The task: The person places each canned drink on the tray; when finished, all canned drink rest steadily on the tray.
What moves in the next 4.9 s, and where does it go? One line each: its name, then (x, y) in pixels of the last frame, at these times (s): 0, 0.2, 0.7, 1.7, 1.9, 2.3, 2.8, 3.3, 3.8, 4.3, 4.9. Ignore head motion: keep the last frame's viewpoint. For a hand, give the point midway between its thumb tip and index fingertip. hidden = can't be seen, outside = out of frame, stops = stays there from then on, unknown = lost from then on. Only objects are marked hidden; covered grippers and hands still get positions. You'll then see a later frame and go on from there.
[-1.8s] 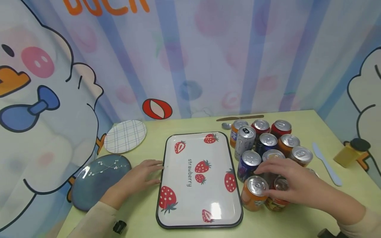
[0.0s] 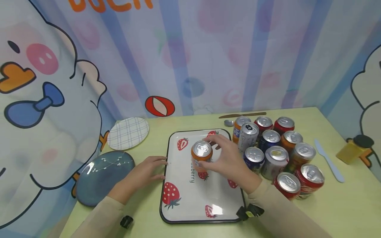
orange Fanta can: (202, 155) (193, 144) (182, 134) stops
red soda can: (286, 187) (286, 187) (286, 187) (286, 187) (286, 187) (286, 187) (283, 185) (284, 188) (267, 184) (223, 166) (186, 153)
right hand: (200, 149) (191, 138) (180, 128) (196, 148) (209, 153) (240, 167) (271, 179) (277, 182) (261, 179) (218, 161) (183, 147)

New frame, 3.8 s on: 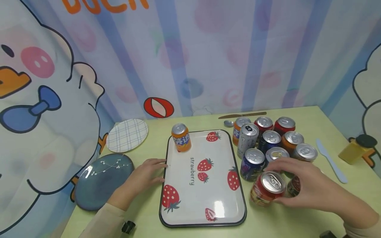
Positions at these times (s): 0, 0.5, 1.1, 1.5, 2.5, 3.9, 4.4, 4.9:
red soda can: (267, 189) (221, 170) (184, 156) (180, 154) stops
red and white soda can: (295, 187) (295, 187) (295, 187) (295, 187) (295, 187) (307, 183) (308, 184) (281, 188)
right hand: (261, 182) (217, 163) (182, 149) (178, 146) (229, 162) (301, 175) (302, 177) (275, 180)

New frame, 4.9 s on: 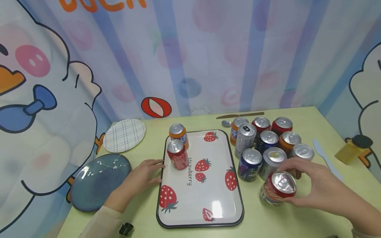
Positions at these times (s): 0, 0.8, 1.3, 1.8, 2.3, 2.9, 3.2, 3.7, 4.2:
red and white soda can: (278, 188) (196, 178) (178, 174) stops
dark blue soda can: (249, 165) (249, 165) (249, 165) (249, 165) (249, 165) (250, 165) (250, 165) (246, 169) (213, 184)
right hand: (272, 181) (194, 171) (175, 166) (184, 165) (221, 163) (244, 158) (245, 157) (242, 164) (211, 177)

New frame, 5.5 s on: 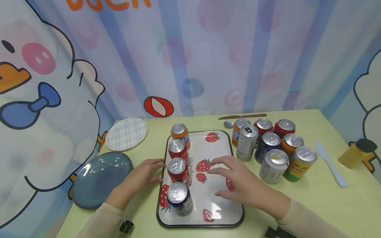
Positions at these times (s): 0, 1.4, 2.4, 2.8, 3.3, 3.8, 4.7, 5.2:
silver Diet Coke can: (274, 166) (274, 166) (209, 145) (201, 138) (198, 138) (197, 135) stops
yellow and green can: (300, 164) (300, 164) (300, 164) (300, 164) (300, 164) (300, 164) (298, 164) (278, 166)
right hand: (209, 179) (269, 159) (209, 139) (199, 131) (197, 131) (218, 146) (292, 154) (271, 157)

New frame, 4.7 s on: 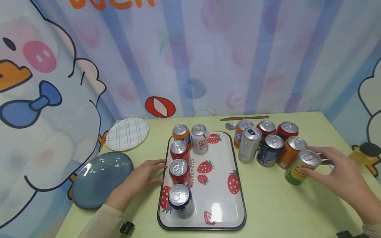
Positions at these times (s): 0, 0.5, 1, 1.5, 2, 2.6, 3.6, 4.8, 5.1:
yellow and green can: (302, 167) (282, 169) (223, 158) (204, 157) (202, 152) stops
orange soda can: (292, 151) (292, 151) (292, 151) (292, 151) (292, 151) (292, 151) (294, 161) (204, 177) (203, 177)
right hand: (295, 157) (274, 160) (218, 150) (198, 146) (204, 147) (272, 143) (285, 151) (200, 168) (200, 168)

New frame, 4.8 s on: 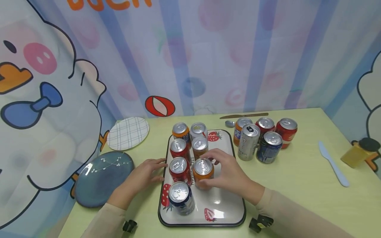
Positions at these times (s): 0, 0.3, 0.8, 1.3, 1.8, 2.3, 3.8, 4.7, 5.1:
dark blue Pepsi can: (269, 147) (269, 147) (269, 147) (269, 147) (267, 160) (234, 185) (209, 198) stops
tall slim silver can: (248, 142) (248, 142) (248, 142) (248, 142) (248, 142) (248, 142) (248, 142) (239, 138) (221, 129)
right hand: (199, 166) (199, 166) (242, 150) (264, 139) (261, 153) (231, 177) (247, 131) (235, 128) (218, 121)

